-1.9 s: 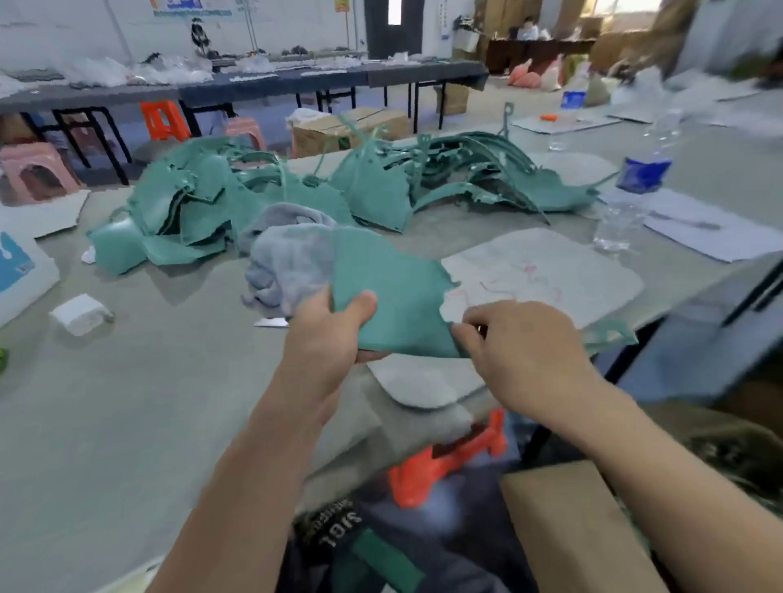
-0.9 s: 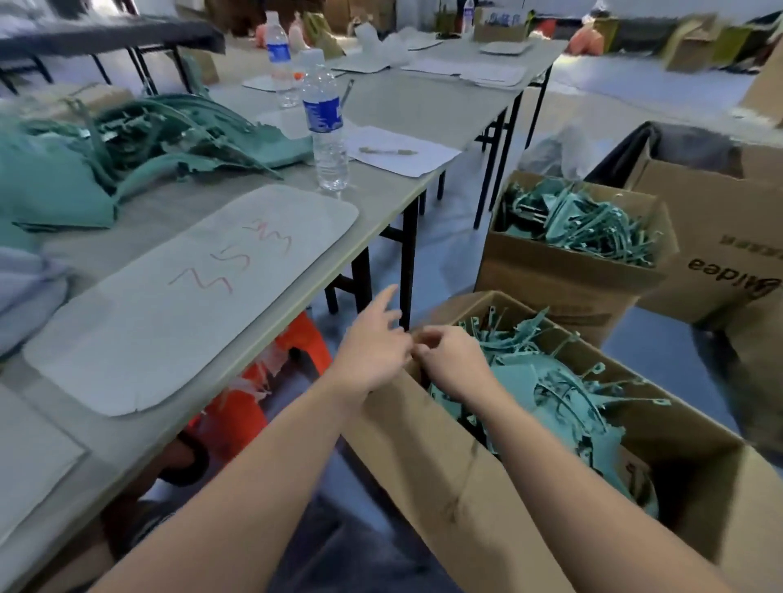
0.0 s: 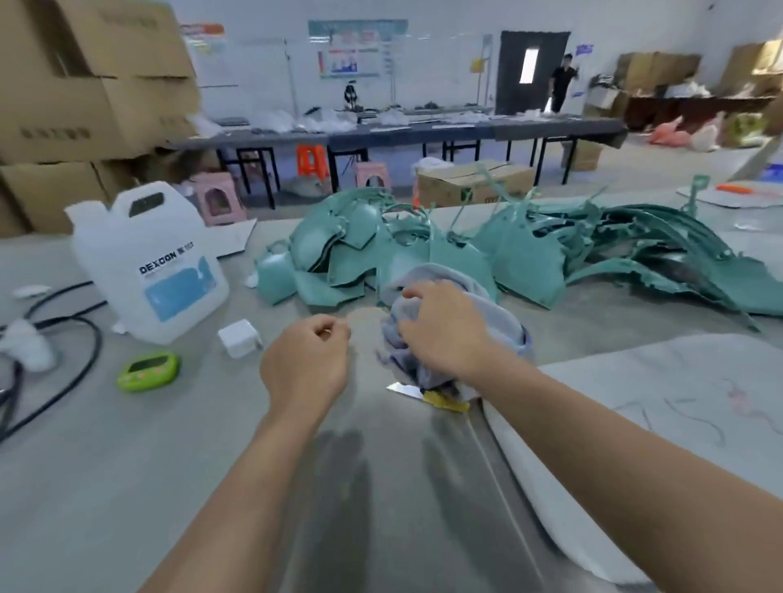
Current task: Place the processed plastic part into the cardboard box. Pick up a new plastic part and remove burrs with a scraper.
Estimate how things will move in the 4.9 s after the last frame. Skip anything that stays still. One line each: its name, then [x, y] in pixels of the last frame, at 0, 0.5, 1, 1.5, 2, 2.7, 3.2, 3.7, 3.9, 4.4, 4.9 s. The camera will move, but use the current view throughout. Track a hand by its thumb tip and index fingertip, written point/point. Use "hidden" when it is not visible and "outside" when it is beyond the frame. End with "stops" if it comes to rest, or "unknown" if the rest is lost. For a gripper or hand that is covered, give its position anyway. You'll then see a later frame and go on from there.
green plastic part: [410, 257] [410, 257] [399, 255] [371, 228] [316, 327] [265, 334] [306, 329] [343, 319] [360, 338] [357, 340] [353, 344]
blue-grey cloth: [471, 330] [388, 288] [388, 288] [388, 288] [388, 288] [460, 306] [488, 305] stops
yellow-handled scraper: [434, 397] [434, 397] [434, 397] [434, 397] [434, 397] [434, 397] [429, 389] [413, 283] [375, 315] [386, 322] [425, 309]
left hand: [336, 323]/[345, 335] [356, 349]/[338, 316] [353, 345]/[344, 320] [350, 338]/[328, 304] [275, 303]/[281, 298] [216, 307]/[217, 305] [254, 302]/[261, 305] [309, 302]/[314, 305] [344, 323]/[345, 319] [342, 329]/[339, 319] [332, 329]/[338, 319]
right hand: [410, 318]/[406, 316] [383, 295]/[382, 281] [371, 303]/[370, 242] [353, 213]/[351, 200] [312, 262]/[308, 276] [411, 310]/[395, 304] [425, 388]/[447, 384] [414, 300]/[413, 314] [377, 331]/[375, 328] [394, 333]/[394, 348] [428, 311]/[432, 335]

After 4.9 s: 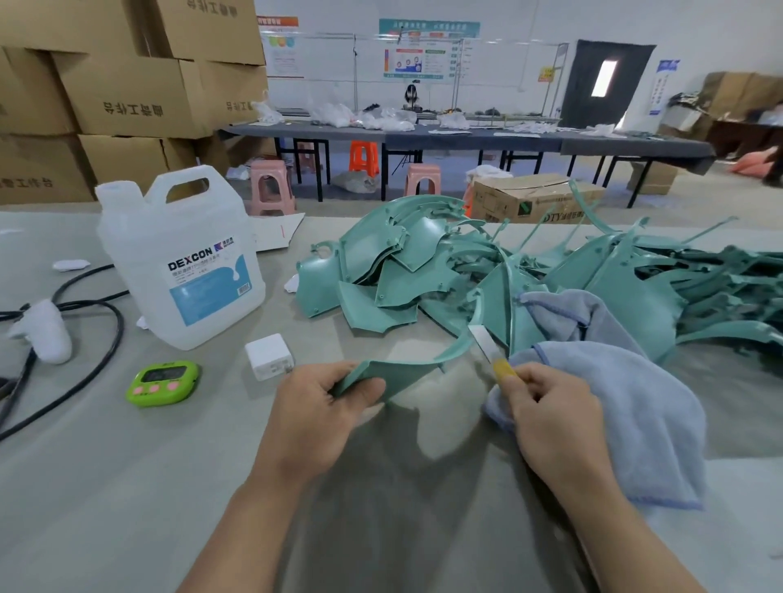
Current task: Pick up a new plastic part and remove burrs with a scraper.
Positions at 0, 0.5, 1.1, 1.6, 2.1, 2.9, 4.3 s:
green plastic part: [391, 374] [351, 385] [319, 396] [363, 387] [376, 389] [385, 403] [351, 375]
yellow-handled scraper: [500, 366] [503, 363] [485, 365] [532, 341] [441, 369] [461, 363] [452, 383]
left hand: [379, 378]/[390, 368] [341, 374]/[339, 368] [298, 372]/[307, 368] [342, 373]/[369, 385] [360, 385]/[383, 404] [366, 393]/[384, 413] [333, 374]/[342, 384]
right hand: [503, 367]/[505, 400] [509, 367]/[508, 394] [493, 373]/[486, 387] [530, 351]/[517, 367] [448, 379]/[439, 363] [461, 375]/[452, 366] [448, 399]/[434, 401]

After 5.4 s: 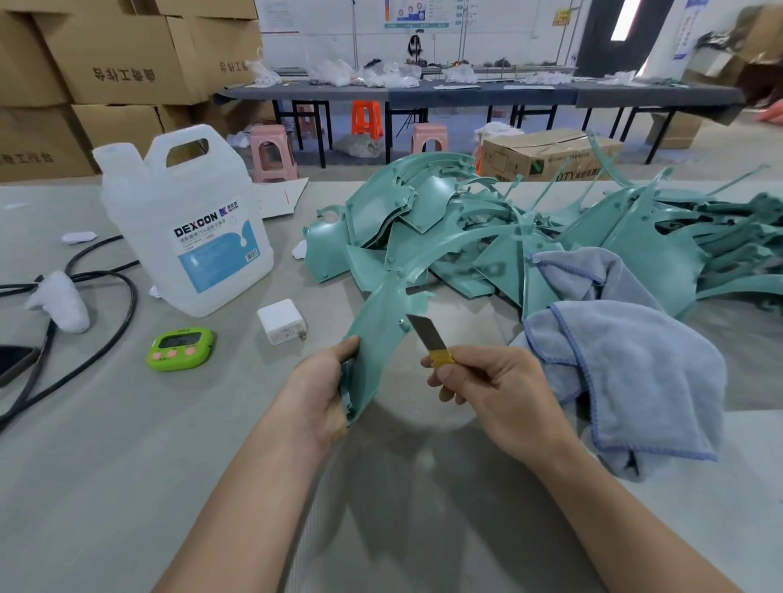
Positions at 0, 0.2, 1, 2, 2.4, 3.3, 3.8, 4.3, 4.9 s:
green plastic part: [377, 336] [382, 333] [400, 326] [391, 337] [397, 340] [383, 325] [383, 321] [378, 324] [373, 316]
yellow-handled scraper: [439, 355] [464, 333] [475, 326] [453, 355] [473, 338] [486, 327] [468, 334] [484, 333] [431, 368]
left hand: [364, 341]/[380, 350] [364, 344]/[382, 354] [376, 344]/[380, 317] [368, 349]/[368, 319] [357, 337]/[357, 314] [340, 313]/[344, 291] [340, 313]/[344, 290] [327, 312]/[333, 299] [325, 309]/[324, 304]
right hand: [439, 365]/[425, 357] [460, 348]/[445, 349] [475, 341]/[460, 350] [455, 363]/[448, 370] [459, 356]/[449, 363] [488, 340]/[471, 356] [468, 349]/[455, 366] [481, 349]/[468, 364] [434, 375]/[445, 391]

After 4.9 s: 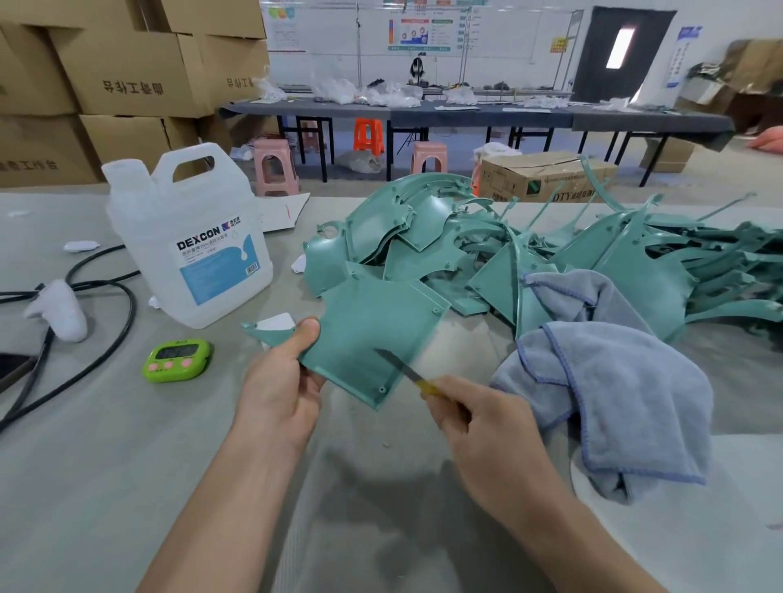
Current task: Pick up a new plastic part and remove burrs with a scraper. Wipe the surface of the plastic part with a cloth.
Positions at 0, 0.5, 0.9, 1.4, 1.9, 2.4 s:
green plastic part: [369, 333] [376, 343] [362, 370] [398, 419] [362, 352] [388, 427]
blue-grey cloth: [615, 383] [615, 383] [615, 383] [569, 350] [446, 410] [436, 375]
yellow-handled scraper: [425, 385] [481, 343] [481, 376] [483, 388] hidden hidden
left hand: [322, 324]/[322, 319] [327, 324]/[332, 320] [323, 321]/[334, 313] [362, 350]/[379, 345] [349, 333]/[388, 342] [366, 345]/[390, 361]
right hand: [427, 393]/[438, 409] [481, 353]/[480, 374] [483, 357]/[495, 337] [596, 343]/[588, 323] [373, 443]/[367, 403] [415, 317]/[425, 332]

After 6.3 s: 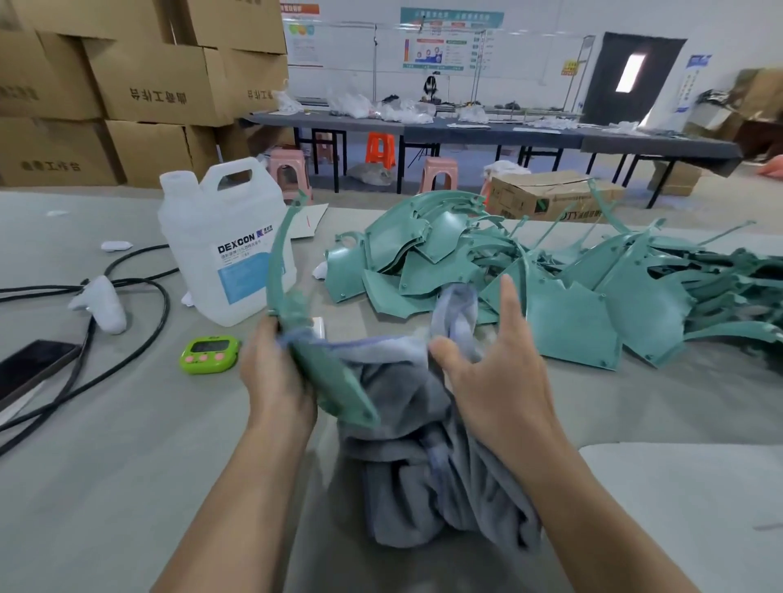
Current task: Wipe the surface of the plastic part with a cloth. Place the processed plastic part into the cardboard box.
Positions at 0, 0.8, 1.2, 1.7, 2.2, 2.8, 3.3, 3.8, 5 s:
green plastic part: [324, 373] [472, 321] outside hidden hidden hidden hidden hidden hidden
blue-grey cloth: [428, 440] [448, 471] [448, 471] [448, 471] [448, 471] [448, 471] [403, 414] [347, 392] [380, 401]
yellow-handled scraper: hidden hidden [497, 379] [497, 379] [497, 379] [497, 379] [497, 379] [485, 379] [506, 348]
left hand: [276, 321]/[287, 327] [449, 323]/[457, 318] [780, 488]/[729, 538] unknown
right hand: [441, 338]/[497, 275] [496, 359]/[497, 353] outside unknown

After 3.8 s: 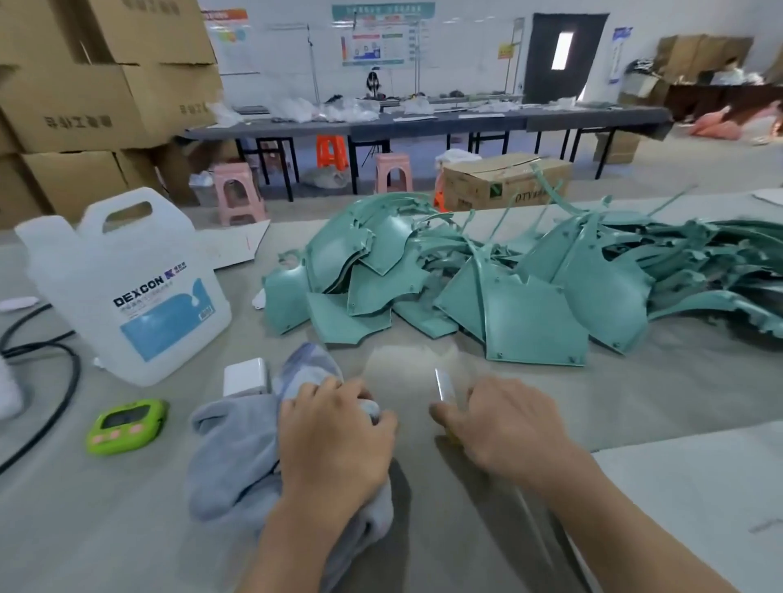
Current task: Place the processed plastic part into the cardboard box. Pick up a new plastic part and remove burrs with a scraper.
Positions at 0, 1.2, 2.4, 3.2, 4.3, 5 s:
green plastic part: [285, 298] [281, 291] [372, 391] [371, 386] [369, 394] [336, 382]
blue-grey cloth: [281, 459] [313, 476] stops
yellow-handled scraper: [448, 403] [467, 365] [441, 383] [440, 350] [477, 338] [521, 317]
left hand: [382, 413]/[369, 420] [278, 292]/[268, 286] [352, 404]/[366, 402] [349, 407]/[375, 422] [355, 407]/[365, 440] [323, 398]/[308, 366]
right hand: [435, 395]/[481, 415] [465, 368]/[483, 397] [442, 396]/[446, 410] [443, 363]/[448, 382] [476, 344]/[477, 367] [520, 328]/[520, 356]

